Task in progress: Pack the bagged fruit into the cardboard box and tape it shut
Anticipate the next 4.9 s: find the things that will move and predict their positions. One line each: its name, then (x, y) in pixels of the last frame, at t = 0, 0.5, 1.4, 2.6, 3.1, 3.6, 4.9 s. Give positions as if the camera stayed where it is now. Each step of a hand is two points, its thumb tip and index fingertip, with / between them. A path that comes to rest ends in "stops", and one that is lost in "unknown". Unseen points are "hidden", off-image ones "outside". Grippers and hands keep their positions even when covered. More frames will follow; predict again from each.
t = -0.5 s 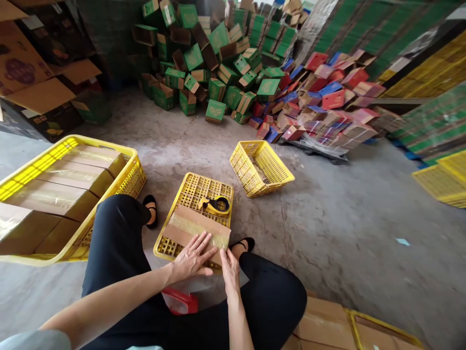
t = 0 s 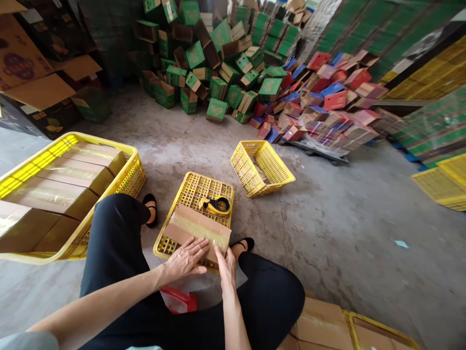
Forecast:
left hand: (207, 272)/(211, 248) (201, 257)/(204, 235) (183, 224)/(180, 207) (205, 251)/(200, 223) (208, 282)/(214, 253) (201, 257)/(200, 235) (174, 224)/(175, 211)

